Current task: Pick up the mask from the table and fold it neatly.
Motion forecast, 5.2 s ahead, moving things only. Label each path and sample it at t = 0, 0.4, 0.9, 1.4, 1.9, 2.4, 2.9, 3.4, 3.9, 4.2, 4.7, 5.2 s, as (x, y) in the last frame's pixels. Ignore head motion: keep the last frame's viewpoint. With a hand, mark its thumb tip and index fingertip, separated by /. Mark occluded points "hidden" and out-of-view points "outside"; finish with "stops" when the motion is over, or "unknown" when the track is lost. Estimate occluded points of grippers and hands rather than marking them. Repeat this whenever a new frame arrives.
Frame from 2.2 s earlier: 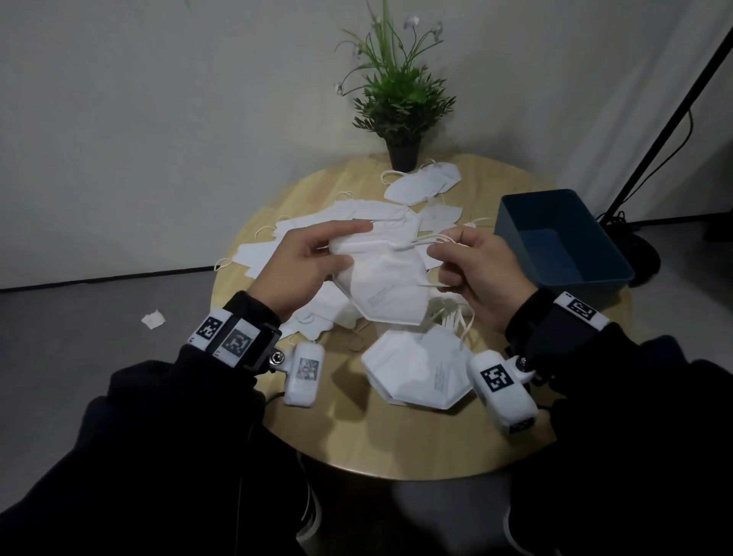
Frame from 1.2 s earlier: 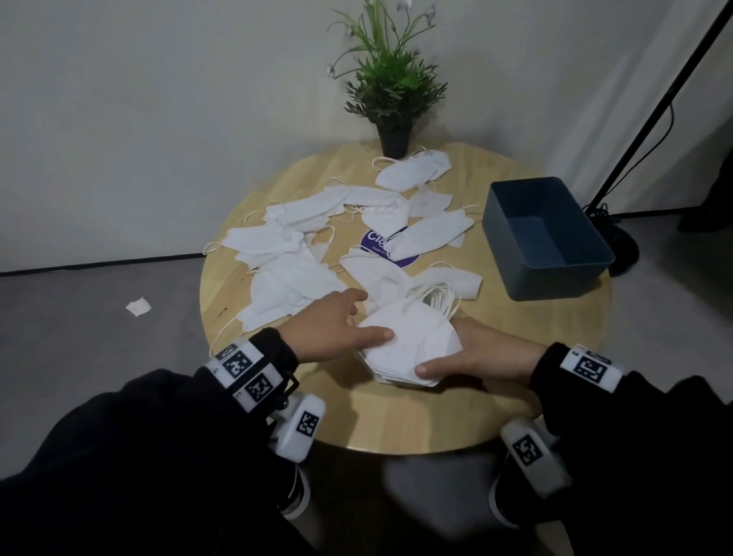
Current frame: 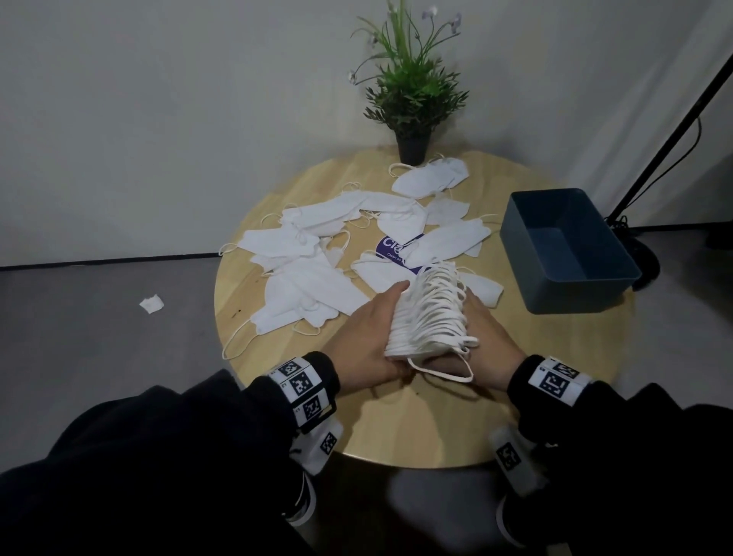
stack of folded white masks: (427, 318) (430, 310) (429, 308) (423, 325) (414, 377) (407, 373) stops
white folded KN95 mask: (402, 225) (402, 225) (402, 225) (402, 225) (402, 225) (402, 225) (416, 217) (409, 209) (468, 176) (518, 174) (501, 183) (488, 189)
white folded KN95 mask: (420, 181) (420, 181) (420, 181) (420, 181) (420, 181) (420, 181) (420, 181) (420, 181) (440, 175) (452, 170) (434, 175) (382, 262)
white folded KN95 mask: (451, 171) (451, 171) (451, 171) (451, 171) (451, 171) (451, 171) (451, 171) (451, 171) (457, 169) (461, 167) (442, 172) (430, 254)
left hand: (417, 371)/(402, 282) (430, 353)/(404, 275) (413, 354)/(401, 271) (414, 350)/(409, 299) (408, 366)/(400, 363) (408, 330)/(387, 332) (401, 226)/(402, 224) (399, 220)/(391, 221) (455, 135)/(445, 164) (451, 179)/(448, 156) (429, 180)/(430, 166) (374, 246)/(396, 234)
right hand: (412, 361)/(433, 288) (413, 337)/(424, 291) (418, 339)/(423, 296) (415, 320)/(422, 315) (436, 311)/(460, 360) (457, 268)/(479, 288) (461, 240)/(461, 238) (457, 220)/(457, 222) (477, 196)/(474, 187) (512, 203)/(513, 186) (500, 205)/(507, 182) (502, 201)/(499, 188)

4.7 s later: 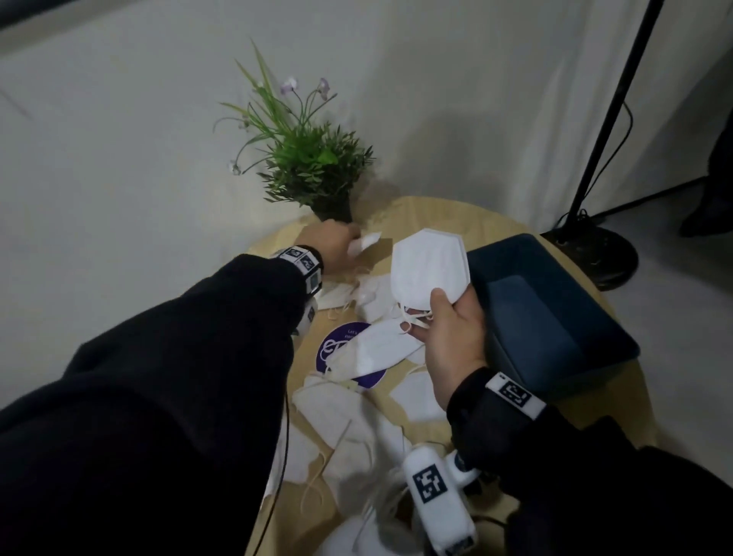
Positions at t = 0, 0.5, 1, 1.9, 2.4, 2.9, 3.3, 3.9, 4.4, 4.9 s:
white folded KN95 mask: (429, 269) (413, 289) (346, 398) (265, 498) (277, 485) (290, 523) (280, 491) (288, 511) (331, 547) outside
white folded KN95 mask: (364, 243) (327, 376) (282, 466) (266, 435) (286, 440) (302, 468) (287, 448) (299, 463) (339, 496) (364, 543)
white folded KN95 mask: (371, 240) (375, 354) stops
left hand: (357, 256)/(354, 238) (304, 373)/(330, 345) (244, 450)/(263, 398) (227, 422)/(229, 414) (248, 431)/(242, 394) (265, 470)/(240, 460) (239, 442)/(242, 427) (248, 455)/(251, 416) (260, 514)/(296, 486) outside/(316, 531)
right hand: (437, 291)/(437, 263) (435, 299)/(428, 279) (355, 369)/(359, 364) (315, 463)/(297, 458) (340, 454)/(311, 448) (314, 477)/(356, 487) (368, 417)/(372, 409) (350, 484)/(379, 506) (407, 453)/(387, 422) outside

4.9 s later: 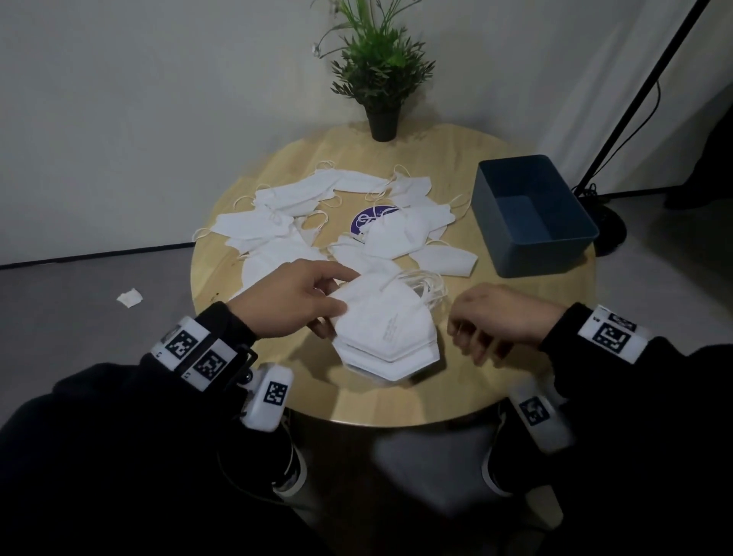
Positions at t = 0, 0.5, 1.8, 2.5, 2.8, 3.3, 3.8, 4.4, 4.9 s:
stack of folded white masks: (387, 350) (384, 334) (382, 340) stops
white folded KN95 mask: (396, 233) (396, 233) (396, 233) (400, 230) (388, 188) (422, 215) (434, 216) (444, 218) (443, 220)
long white fish-shaped mask: (252, 225) (252, 225) (252, 225) (252, 225) (252, 225) (252, 225) (252, 225) (318, 211) (364, 206)
left hand: (343, 305)/(360, 281) (342, 364)/(361, 287) (356, 325)/(365, 315) (394, 254)/(377, 215) (365, 188)/(363, 183) (298, 217)/(292, 187) (300, 248)/(309, 236) (304, 242)/(304, 218) (310, 180)/(306, 177)
right hand: (450, 317)/(453, 331) (429, 371)/(430, 333) (395, 335)/(388, 320) (433, 234)/(432, 240) (427, 214)/(431, 213) (431, 201)/(431, 196) (447, 204)/(446, 197) (458, 204)/(457, 196) (460, 205)/(458, 197)

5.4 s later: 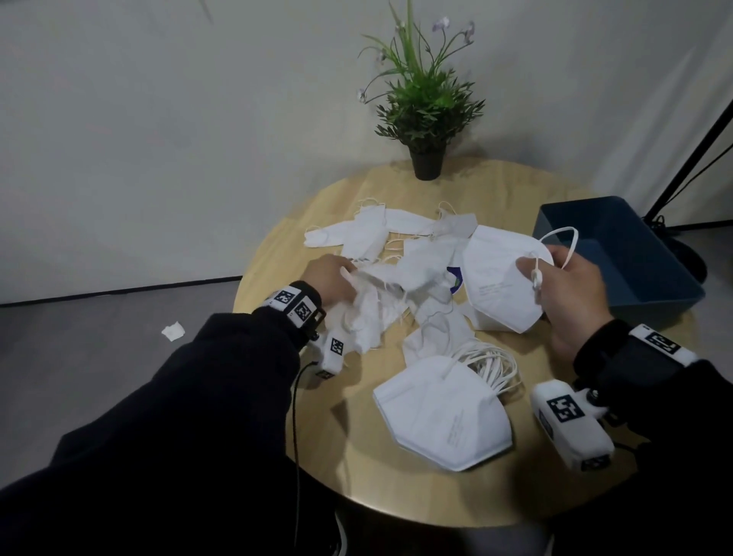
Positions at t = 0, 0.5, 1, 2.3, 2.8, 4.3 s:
stack of folded white masks: (443, 413) (443, 413) (443, 413) (443, 413) (443, 413) (447, 372)
white folded KN95 mask: (505, 277) (503, 277) (486, 274) (447, 400) (449, 412) hidden
white cone-shaped mask: (372, 289) (334, 275) (336, 272) stops
left hand: (355, 291)/(355, 281) (314, 278)/(301, 228) (333, 282)/(317, 253) (403, 392)/(403, 365) (404, 408)/(398, 370) (444, 452)/(419, 322)
right hand: (524, 261)/(522, 251) (525, 265)/(520, 256) (505, 256)/(501, 253) (518, 347)/(513, 331) (521, 327)/(540, 354) (443, 451)/(457, 342)

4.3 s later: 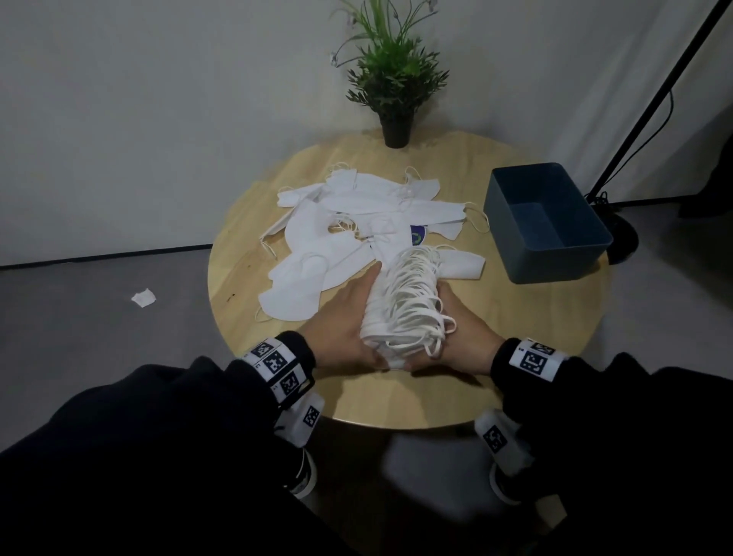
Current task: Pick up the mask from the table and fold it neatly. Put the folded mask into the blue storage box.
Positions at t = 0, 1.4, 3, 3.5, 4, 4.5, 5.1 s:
stack of folded white masks: (405, 310) (286, 159) (464, 274) (467, 289) (429, 294) (433, 298) (432, 302)
blue storage box: (546, 221) (546, 221) (432, 331) (452, 344) (438, 341) (442, 340) (445, 344)
white mask with valve: hidden (375, 275) hidden hidden hidden (359, 254) (359, 254)
small folded white mask: (462, 265) (388, 246) hidden hidden hidden hidden hidden
left hand: (399, 368)/(381, 265) (272, 163)/(300, 173) (428, 307)/(420, 238) (421, 326)/(419, 256) (400, 276)/(375, 248) (373, 272)/(382, 291) (395, 317)/(389, 309)
right hand: (398, 365)/(414, 282) (383, 287)/(405, 258) (489, 266)/(479, 261) (491, 257)/(470, 274) (460, 243)/(426, 275) (450, 253)/(432, 286) (450, 259)/(439, 293)

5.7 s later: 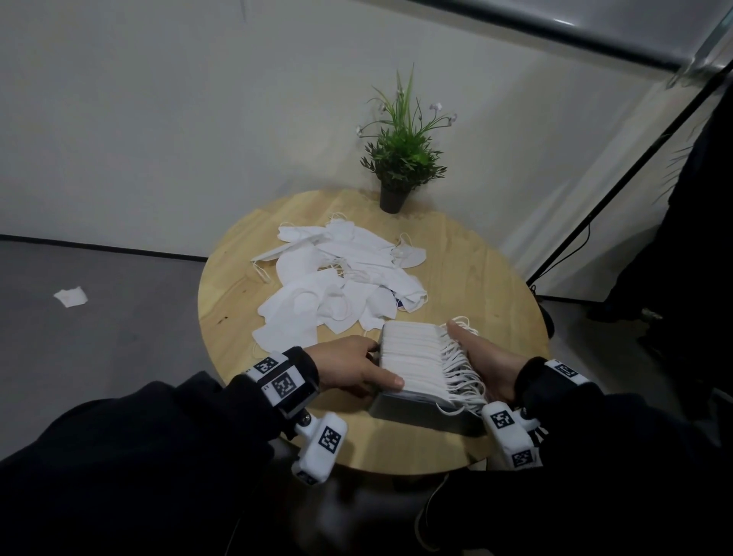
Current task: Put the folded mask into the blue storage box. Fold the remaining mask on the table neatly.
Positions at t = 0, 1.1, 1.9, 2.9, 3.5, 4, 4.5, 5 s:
stack of folded white masks: (424, 362) (426, 363) (449, 344) (480, 296) stops
blue storage box: (426, 404) (426, 405) (449, 385) (485, 328) (494, 326) stops
white mask with valve: (377, 306) (377, 306) hidden hidden (387, 302) (377, 334) (383, 344) (383, 344)
left hand: (401, 380)/(395, 364) (398, 336)/(389, 360) (403, 310)/(401, 328) (414, 312)/(414, 297) (331, 332)/(325, 289) (332, 256)/(336, 257) (312, 314)/(302, 285) (321, 326)/(314, 301)
right hand: (446, 325)/(423, 357) (458, 323)/(432, 347) (485, 303)/(464, 335) (525, 347)/(511, 352) (388, 320)/(392, 329) (391, 327)/(392, 308) (400, 333)/(420, 332) (405, 324)/(416, 333)

